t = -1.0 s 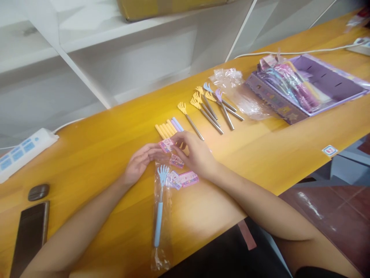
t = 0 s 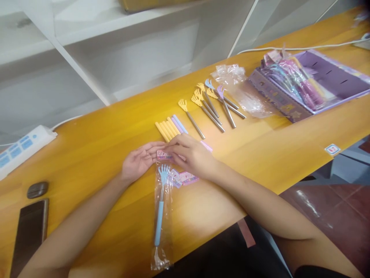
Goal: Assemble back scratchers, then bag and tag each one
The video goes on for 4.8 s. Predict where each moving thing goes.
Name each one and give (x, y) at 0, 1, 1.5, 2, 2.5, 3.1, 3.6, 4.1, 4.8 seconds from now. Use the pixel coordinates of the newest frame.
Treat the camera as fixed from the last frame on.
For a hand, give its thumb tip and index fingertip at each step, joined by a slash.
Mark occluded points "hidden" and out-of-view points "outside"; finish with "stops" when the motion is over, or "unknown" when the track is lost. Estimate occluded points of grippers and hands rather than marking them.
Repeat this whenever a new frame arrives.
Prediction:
pink header tag: (165, 154) (165, 154) (163, 152) (162, 152) (163, 154) (163, 155) (158, 149) (143, 139) (136, 125)
blue back scratcher in clear bag: (161, 205) (161, 204) (160, 204) (159, 206) (159, 208) (159, 208) (161, 200) (150, 187) (156, 180)
left hand: (145, 148)/(164, 144) (163, 159)/(164, 137) (165, 157)/(167, 150) (163, 156)/(167, 150) (166, 159)/(168, 153) (164, 159)/(167, 153) (156, 149)/(158, 146) (142, 142)/(144, 136) (130, 141)/(133, 138)
right hand: (173, 153)/(164, 154) (174, 146)/(169, 140) (171, 154)/(168, 154) (171, 157)/(171, 158) (168, 158)/(177, 157) (173, 158)/(178, 158) (172, 157)/(180, 162) (156, 202)/(149, 189) (151, 182)/(160, 183)

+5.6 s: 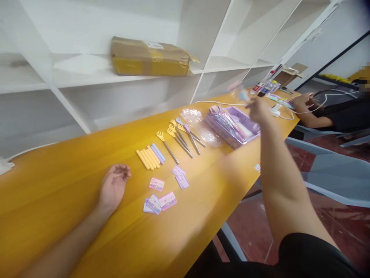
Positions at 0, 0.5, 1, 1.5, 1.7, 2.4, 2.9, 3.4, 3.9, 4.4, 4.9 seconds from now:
blue back scratcher in clear bag: (250, 102) (229, 123) hidden hidden hidden hidden hidden hidden hidden hidden hidden
purple claw with telescopic metal shaft: (193, 141) (193, 141) (189, 135) (195, 133) (167, 149) (151, 155) (149, 167) (166, 158) (172, 152) stops
purple handle grip: (155, 155) (155, 155) (155, 155) (155, 155) (155, 155) (149, 161) (143, 167) (140, 180) (141, 178) (144, 181) (144, 180)
yellow handle grip: (146, 160) (146, 160) (146, 160) (146, 160) (146, 160) (141, 164) (135, 165) stops
left hand: (121, 174)/(123, 169) (126, 175)/(126, 172) (128, 177)/(127, 176) (131, 180)/(131, 180) (131, 180)/(132, 180) (128, 181)/(129, 180) (132, 182)/(132, 180) (136, 186)/(133, 194) (138, 183)/(133, 195) (141, 185)/(133, 198) (141, 184)/(133, 197)
right hand: (250, 103)/(249, 102) (225, 122)/(230, 117) (190, 139)/(191, 140) (193, 138)/(191, 133) (171, 148)/(173, 151) (155, 158)/(160, 158) (142, 171)/(148, 174) (162, 154)/(160, 165) (174, 142)/(168, 149) (173, 144)/(169, 152) (172, 146)/(166, 154)

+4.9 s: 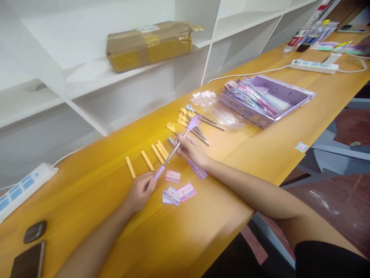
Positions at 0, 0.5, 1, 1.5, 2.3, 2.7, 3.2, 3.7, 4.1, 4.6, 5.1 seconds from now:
purple claw with telescopic metal shaft: (179, 143) (179, 144) (178, 146) (179, 148) (179, 150) (178, 149) (183, 145) (183, 148) (181, 151) (180, 152) (179, 155)
left hand: (156, 178)/(150, 190) (155, 179)/(150, 191) (156, 180)/(150, 191) (156, 180)/(150, 192) (155, 181)/(150, 193) (155, 179)/(149, 192) (161, 180)/(156, 191) (161, 180)/(156, 192) stops
right hand: (179, 136)/(176, 145) (177, 142)/(172, 154) (172, 150)/(167, 163) (171, 153)/(165, 167) (169, 156)/(159, 169) (168, 157)/(157, 166) (197, 120)/(177, 132) (190, 126)/(182, 142) (191, 129)/(184, 146) (189, 132)/(182, 150) (188, 135)/(181, 152)

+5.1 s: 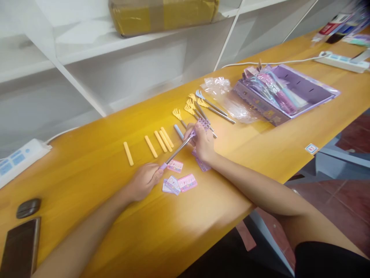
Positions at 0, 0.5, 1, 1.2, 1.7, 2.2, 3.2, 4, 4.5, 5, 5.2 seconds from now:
purple claw with telescopic metal shaft: (185, 143) (184, 144) (182, 145) (182, 145) (181, 152) (151, 147) (145, 145) (147, 150) (146, 155) (149, 150) (150, 152)
purple handle grip: (162, 168) (162, 168) (162, 168) (160, 165) (159, 172) (152, 168) (150, 168) stops
left hand: (163, 170)/(156, 181) (164, 169)/(157, 182) (164, 169)/(158, 180) (161, 166)/(162, 173) (162, 176)/(152, 179) (159, 172)/(149, 177) stops
right hand: (199, 122)/(188, 141) (195, 126)/(184, 145) (191, 129)/(179, 148) (194, 127)/(181, 144) (191, 135)/(180, 150) (146, 124)/(148, 138) (130, 121)/(135, 138) (135, 135)/(140, 145) (132, 139)/(140, 148) (140, 136)/(132, 141) (143, 137)/(135, 141)

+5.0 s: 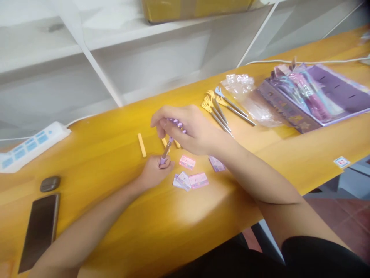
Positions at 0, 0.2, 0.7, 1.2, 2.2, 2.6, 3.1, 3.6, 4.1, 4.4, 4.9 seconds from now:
purple claw with telescopic metal shaft: (171, 141) (171, 143) (171, 143) (169, 148) (181, 148) (174, 146) (162, 76) (171, 71) (166, 73) (158, 80) (156, 98)
purple handle grip: (162, 162) (162, 163) (163, 162) (162, 163) (159, 155) (149, 150) (32, 122) (24, 121) (27, 119) (28, 122) (86, 123)
left hand: (173, 164)/(158, 168) (173, 164)/(159, 168) (173, 165)/(158, 168) (173, 165)/(158, 169) (158, 156)/(155, 163) (150, 150)/(144, 156) (26, 125)/(34, 137) (7, 122)/(12, 141) (23, 124)/(23, 139) (24, 127)/(17, 139) (77, 121)/(76, 136)
right hand: (164, 125)/(154, 130) (166, 127)/(157, 131) (164, 129)/(158, 135) (166, 137)/(160, 142) (183, 143)/(182, 143) (183, 148)/(178, 147) (259, 42)/(247, 50) (279, 32)/(277, 33) (265, 46)/(258, 48) (251, 52)/(242, 56) (205, 79)/(194, 87)

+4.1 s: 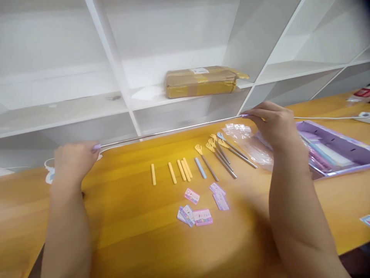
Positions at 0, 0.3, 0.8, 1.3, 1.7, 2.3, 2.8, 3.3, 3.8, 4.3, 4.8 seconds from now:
purple claw with telescopic metal shaft: (179, 128) (174, 131) (171, 141) (171, 156) (173, 160) (175, 158) (184, 127) (187, 125) (185, 129) (186, 128) (170, 160)
purple handle grip: (96, 147) (96, 148) (125, 152) (149, 161) (152, 165) (152, 163) (93, 146) (91, 145) (92, 147) (102, 146) (150, 164)
left hand: (93, 149)/(90, 158) (92, 151)/(87, 158) (121, 150)/(116, 160) (146, 158)/(142, 167) (147, 161)/(143, 171) (149, 160)/(143, 169) (89, 146)/(86, 154) (86, 146)/(81, 154) (87, 147)/(82, 155) (97, 148)/(92, 155) (143, 163)/(142, 169)
right hand: (244, 116)/(241, 116) (235, 119)/(231, 120) (203, 134)/(197, 137) (181, 154)/(178, 157) (181, 157)/(178, 162) (187, 152)/(187, 158) (253, 108)/(255, 113) (260, 108)/(263, 109) (261, 117)/(261, 116) (255, 112)/(256, 116) (183, 157)/(181, 164)

